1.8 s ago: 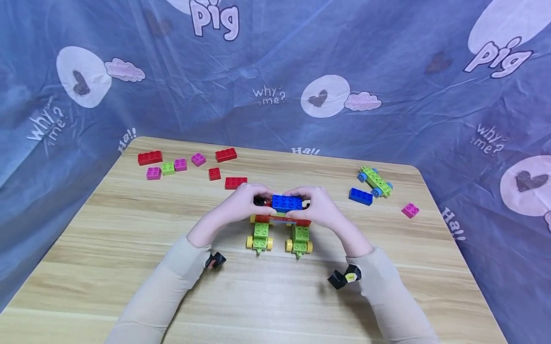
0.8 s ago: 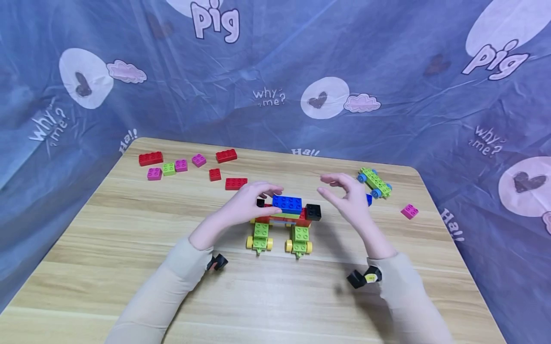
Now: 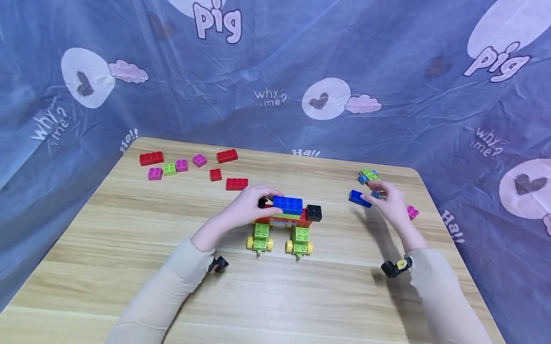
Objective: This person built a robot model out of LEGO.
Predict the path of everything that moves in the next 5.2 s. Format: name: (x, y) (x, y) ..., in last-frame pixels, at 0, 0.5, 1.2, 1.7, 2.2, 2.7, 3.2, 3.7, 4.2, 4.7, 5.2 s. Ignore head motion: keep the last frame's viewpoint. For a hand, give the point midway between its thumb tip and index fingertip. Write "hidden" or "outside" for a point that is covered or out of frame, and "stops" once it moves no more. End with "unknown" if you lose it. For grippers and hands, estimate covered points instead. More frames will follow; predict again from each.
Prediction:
blue 2x4 brick: (361, 199) (361, 198) (360, 199) (359, 199) (358, 199) (350, 188) (326, 180) (305, 187) (294, 194) (292, 197) (290, 199)
left hand: (288, 204) (288, 205) (288, 204) (288, 204) (288, 204) (288, 204) (288, 201) (289, 187) (291, 193) (290, 196) (288, 197)
right hand: (373, 189) (369, 195) (366, 198) (366, 200) (365, 200) (358, 189) (333, 180) (308, 187) (298, 194) (295, 199) (294, 200)

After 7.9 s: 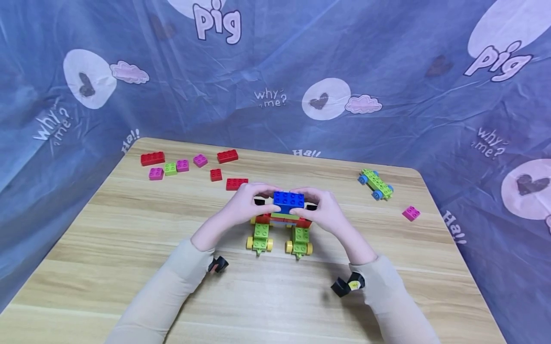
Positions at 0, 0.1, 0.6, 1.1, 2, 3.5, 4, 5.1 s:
left hand: (286, 200) (286, 200) (286, 200) (287, 200) (259, 176) (249, 183) (246, 184) (251, 177)

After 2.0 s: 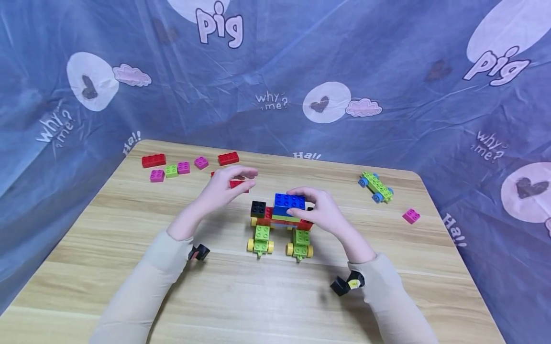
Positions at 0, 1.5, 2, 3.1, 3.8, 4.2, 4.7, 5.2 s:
flat red 2x4 brick: (238, 184) (239, 186) (240, 186) (244, 179) (255, 176) (265, 182) (273, 190) (276, 193)
left hand: (260, 178) (250, 185) (247, 186) (252, 180) (265, 175) (276, 180) (283, 188) (287, 191)

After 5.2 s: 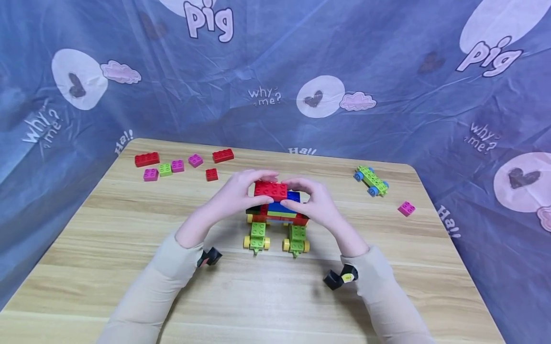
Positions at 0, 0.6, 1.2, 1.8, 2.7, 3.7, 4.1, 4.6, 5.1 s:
left hand: (281, 188) (280, 190) (276, 192) (276, 193) (277, 193) (277, 193) (278, 193) (275, 190) (253, 159)

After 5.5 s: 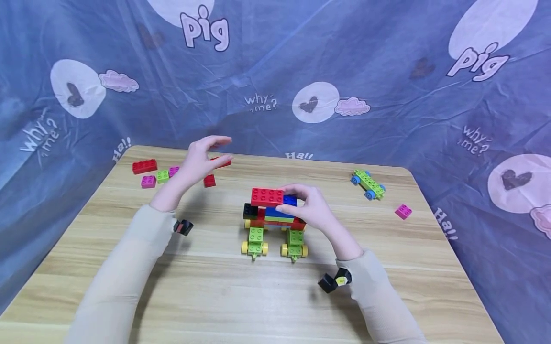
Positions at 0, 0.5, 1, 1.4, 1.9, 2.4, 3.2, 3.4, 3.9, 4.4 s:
red 2x4 brick: (225, 163) (225, 163) (225, 163) (225, 163) (224, 160) (224, 160) (224, 156) (224, 151) (233, 145) (258, 149)
left hand: (234, 148) (226, 144) (226, 147) (227, 152) (227, 158) (223, 161) (224, 157) (226, 151) (236, 145) (261, 148)

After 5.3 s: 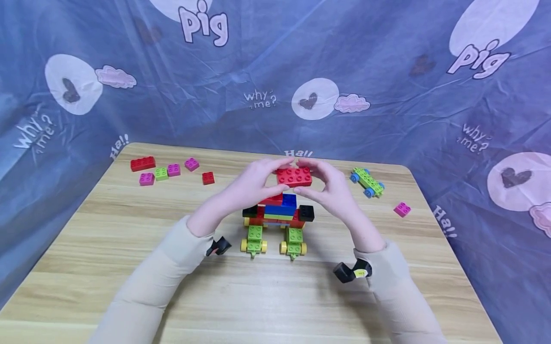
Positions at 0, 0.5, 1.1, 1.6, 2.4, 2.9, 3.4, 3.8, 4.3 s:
red 2x4 brick: (294, 177) (296, 185) (299, 190) stops
left hand: (297, 172) (298, 181) (293, 192) (295, 192) (289, 192) stops
right hand: (302, 174) (303, 186) (304, 192) (304, 193) (295, 193) stops

